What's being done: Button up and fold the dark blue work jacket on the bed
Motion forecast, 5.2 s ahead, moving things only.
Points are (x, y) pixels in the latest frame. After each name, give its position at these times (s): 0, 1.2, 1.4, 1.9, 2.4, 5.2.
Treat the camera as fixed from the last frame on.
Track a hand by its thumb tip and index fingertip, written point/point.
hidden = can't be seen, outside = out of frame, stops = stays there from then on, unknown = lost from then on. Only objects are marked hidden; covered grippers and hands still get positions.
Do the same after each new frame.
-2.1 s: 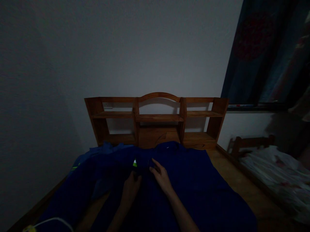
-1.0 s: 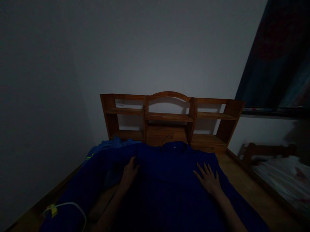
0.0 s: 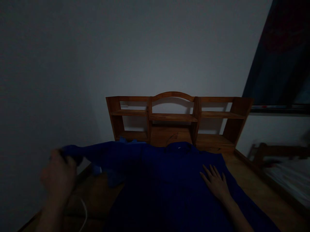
dark blue work jacket: (172, 190) (175, 196) (173, 195) (172, 196) (177, 196) (174, 185)
left hand: (77, 151)/(68, 148) (134, 179)/(138, 173) (137, 176)/(140, 172) (138, 178)/(136, 171) (119, 172)/(117, 172) (15, 140)/(8, 126)
right hand: (203, 176)/(204, 166) (159, 168)/(164, 165) (157, 162)/(163, 165) (138, 173)/(143, 175) (144, 179)/(147, 180) (136, 172)/(137, 161)

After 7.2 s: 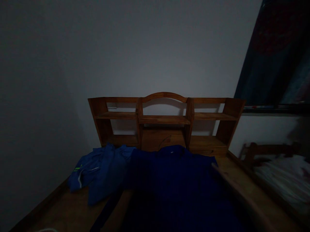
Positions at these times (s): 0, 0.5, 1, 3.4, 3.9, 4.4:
dark blue work jacket: hidden (174, 189) (176, 192) hidden hidden (179, 209)

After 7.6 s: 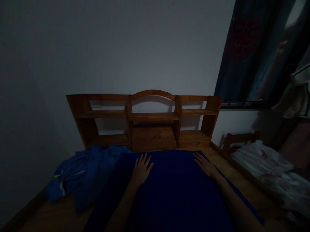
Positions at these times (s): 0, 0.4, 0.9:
left hand: (153, 166)/(152, 156) (135, 163)/(134, 154) (130, 164)/(130, 156)

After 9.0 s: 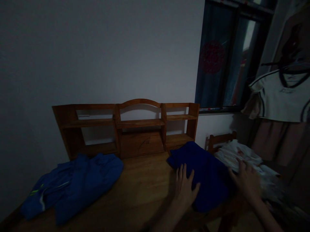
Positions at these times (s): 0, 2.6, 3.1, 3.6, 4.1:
light blue jacket with green stripes: (77, 184) (82, 179) (101, 190) (125, 205) (118, 210)
left hand: (199, 186)/(194, 171) (89, 167)/(80, 166) unknown
right hand: (227, 166)/(232, 157) (195, 175)/(193, 167) (195, 174)/(194, 166) (155, 213)/(155, 189) (147, 191)/(144, 172)

